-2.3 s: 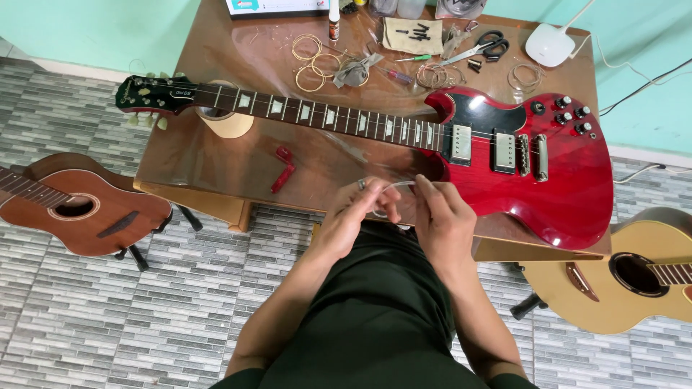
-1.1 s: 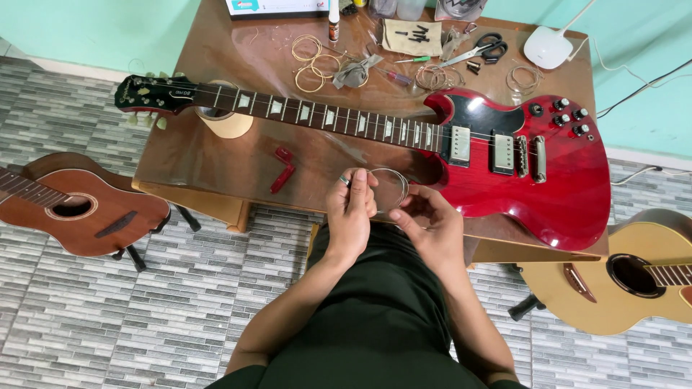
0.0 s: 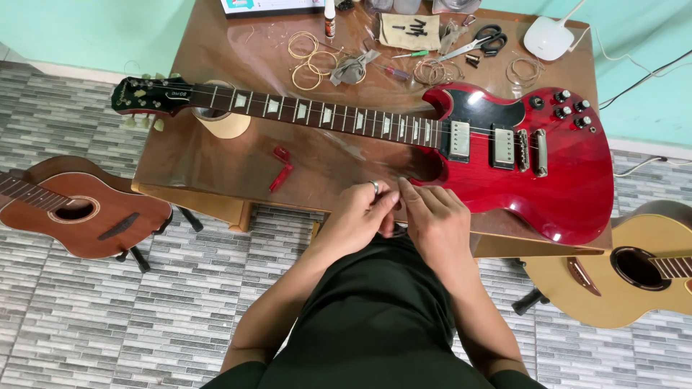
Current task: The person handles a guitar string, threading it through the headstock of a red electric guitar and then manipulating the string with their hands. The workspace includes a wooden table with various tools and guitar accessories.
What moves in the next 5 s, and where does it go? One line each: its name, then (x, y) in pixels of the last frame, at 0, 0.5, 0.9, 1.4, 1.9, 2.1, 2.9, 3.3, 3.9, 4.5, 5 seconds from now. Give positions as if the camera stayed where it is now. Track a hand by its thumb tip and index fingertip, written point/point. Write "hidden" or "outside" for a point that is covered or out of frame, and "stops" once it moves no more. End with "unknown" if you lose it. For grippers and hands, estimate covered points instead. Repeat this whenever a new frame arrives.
coiled silver guitar string: (395, 207) (401, 206) (398, 211) (397, 218) (404, 219) (405, 221) (405, 227) (413, 222) (408, 217) (409, 221) (402, 221)
left hand: (403, 193)/(396, 204) (387, 188)/(402, 197) (400, 197)/(401, 175) (390, 197)/(392, 189) (400, 195)/(410, 187) (406, 201)/(411, 187) (410, 213)/(411, 207) (392, 211)/(410, 203) (392, 200)/(402, 190) (393, 203)/(396, 189) (394, 203)/(391, 203)
right hand: (410, 193)/(401, 184) (409, 202)/(412, 194) (408, 203)/(405, 195) (411, 209)/(413, 192) (415, 206)/(413, 196) (419, 200)/(416, 198) (425, 209)/(418, 210) (433, 199)/(419, 197) (430, 199)/(417, 199) (422, 205)/(410, 208) (409, 203)/(401, 203)

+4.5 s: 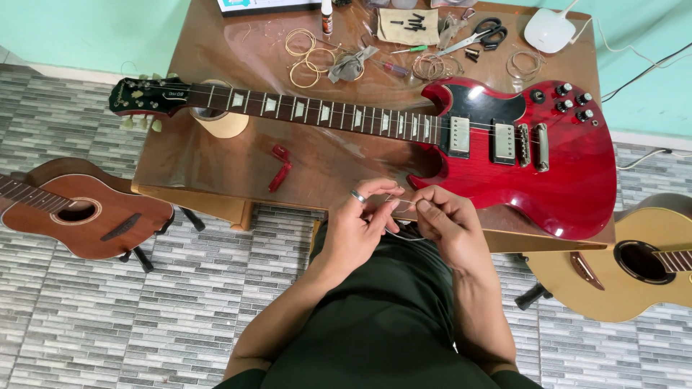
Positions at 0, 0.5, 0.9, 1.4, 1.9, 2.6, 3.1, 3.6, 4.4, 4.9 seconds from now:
coiled silver guitar string: (409, 219) (402, 220) (399, 216) (395, 215) (395, 214) (396, 212) (399, 216) (396, 213) (407, 221) (405, 233)
left hand: (392, 202)/(395, 188) (393, 202)/(390, 202) (398, 206)/(396, 192) (392, 197)/(392, 194) (388, 194)/(395, 201) (384, 189)/(390, 193) (389, 191)/(397, 202) (382, 192)/(389, 197) (405, 198)/(411, 194) (401, 219)/(404, 213)
right hand: (422, 203)/(410, 207) (408, 202)/(400, 202) (409, 197)/(406, 199) (401, 197)/(396, 191) (405, 195)/(406, 191) (412, 205)/(413, 184) (413, 202)/(407, 194) (405, 201)/(409, 192) (423, 200)/(416, 202) (412, 211)/(404, 212)

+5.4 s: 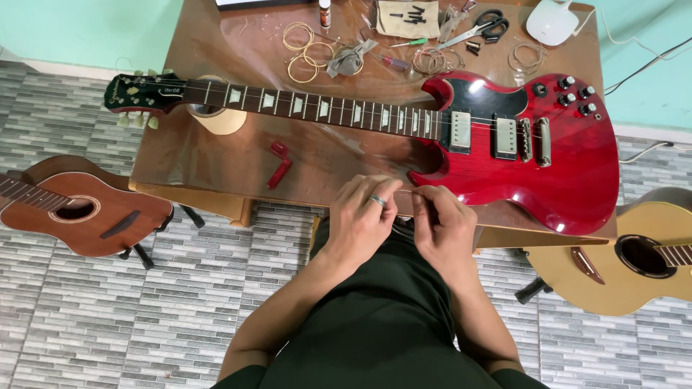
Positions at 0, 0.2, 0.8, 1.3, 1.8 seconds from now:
coiled silver guitar string: (404, 215) (408, 221) (408, 235) (410, 231) (411, 229)
left hand: (387, 191)/(404, 181) (399, 195)/(413, 195) (399, 202)/(397, 193) (406, 208)/(407, 207) (390, 207)/(398, 190)
right hand: (420, 195)/(414, 193) (424, 201)/(417, 207) (416, 211)/(417, 218) (416, 212)/(416, 219) (419, 207)/(410, 205)

